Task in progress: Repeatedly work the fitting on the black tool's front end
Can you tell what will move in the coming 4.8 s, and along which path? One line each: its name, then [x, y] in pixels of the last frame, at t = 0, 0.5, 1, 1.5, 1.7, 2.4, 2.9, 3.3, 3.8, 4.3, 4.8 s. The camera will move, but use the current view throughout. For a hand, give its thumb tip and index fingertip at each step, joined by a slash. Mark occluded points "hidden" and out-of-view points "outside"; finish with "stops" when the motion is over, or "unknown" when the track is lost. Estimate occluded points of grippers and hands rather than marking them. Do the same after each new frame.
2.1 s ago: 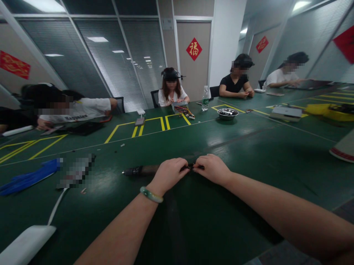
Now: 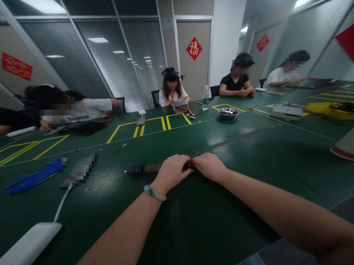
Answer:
black electric screwdriver with cord: [164, 167] [159, 168] [215, 154] [254, 144] [249, 142] [249, 142] [249, 142] [249, 142] [250, 140] [251, 139] [181, 158]
left hand: [193, 170]/[191, 162] [192, 168]/[193, 157] [188, 165]/[189, 155] [188, 170]/[186, 156] [186, 171]/[186, 158] [185, 172]/[186, 157] [185, 168]/[184, 167] [190, 171]/[184, 171] [188, 172]/[182, 174] [188, 171]/[182, 173] [189, 164]/[186, 158]

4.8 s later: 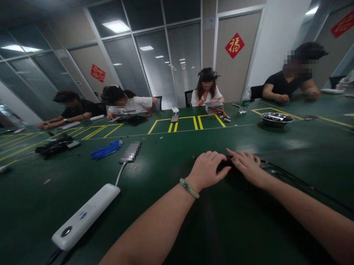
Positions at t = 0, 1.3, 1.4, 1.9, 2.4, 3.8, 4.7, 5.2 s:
black electric screwdriver with cord: [228, 160] [189, 162] [189, 163] [196, 165] stops
left hand: [230, 169]/[225, 162] [197, 165]/[201, 159] [200, 169]/[201, 161] [217, 174]/[219, 164] [222, 172]/[220, 168] stops
right hand: [234, 158]/[228, 150] [242, 169]/[238, 167] [242, 170]/[241, 168] [256, 184]/[254, 184] [247, 185]/[246, 184] [232, 171]/[232, 172] stops

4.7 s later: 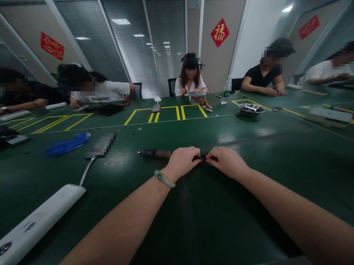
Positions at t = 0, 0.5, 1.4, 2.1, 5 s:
black electric screwdriver with cord: [171, 155] [171, 155] [171, 155] [170, 155] [289, 141]
left hand: [201, 161]/[199, 158] [201, 161]/[199, 158] [202, 162]/[200, 157] [202, 161]/[200, 157] [223, 204]/[229, 174]
right hand: [209, 160]/[208, 159] [208, 159]/[208, 160] [208, 159]/[205, 158] [207, 157]/[206, 157] [179, 178]/[183, 178]

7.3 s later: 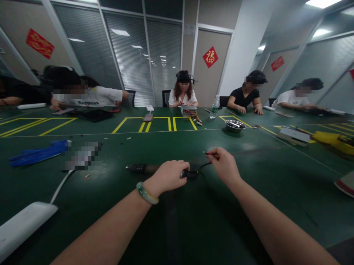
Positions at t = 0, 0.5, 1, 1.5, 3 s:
right hand: [208, 158]/[206, 157] [201, 171]/[201, 171] [198, 176]/[199, 175] stops

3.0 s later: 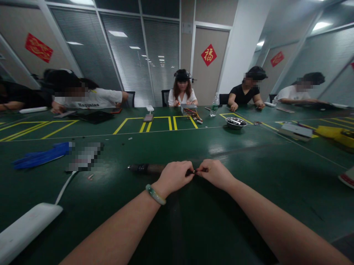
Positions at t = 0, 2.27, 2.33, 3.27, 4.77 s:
black electric screwdriver with cord: [165, 169] [260, 155] [260, 155] hidden [163, 170]
right hand: [199, 173]/[198, 174] [166, 181]/[159, 176] [167, 182]/[160, 175] unknown

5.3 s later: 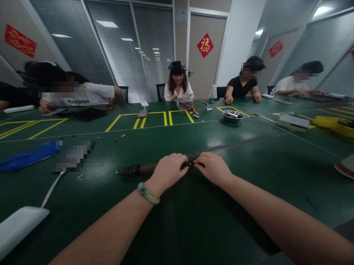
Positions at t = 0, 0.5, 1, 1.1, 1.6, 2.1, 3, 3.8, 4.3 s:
black electric screwdriver with cord: [158, 167] [156, 168] [155, 168] [155, 168] [155, 168] [155, 168] [154, 168] [159, 168] [255, 153]
left hand: [189, 168]/[187, 165] [189, 168]/[187, 166] [190, 168]/[187, 166] [189, 167]/[187, 165] [189, 168]/[186, 165] [189, 167]/[186, 165] [190, 167]/[187, 166] [191, 168]/[189, 159] [191, 169]/[190, 158]

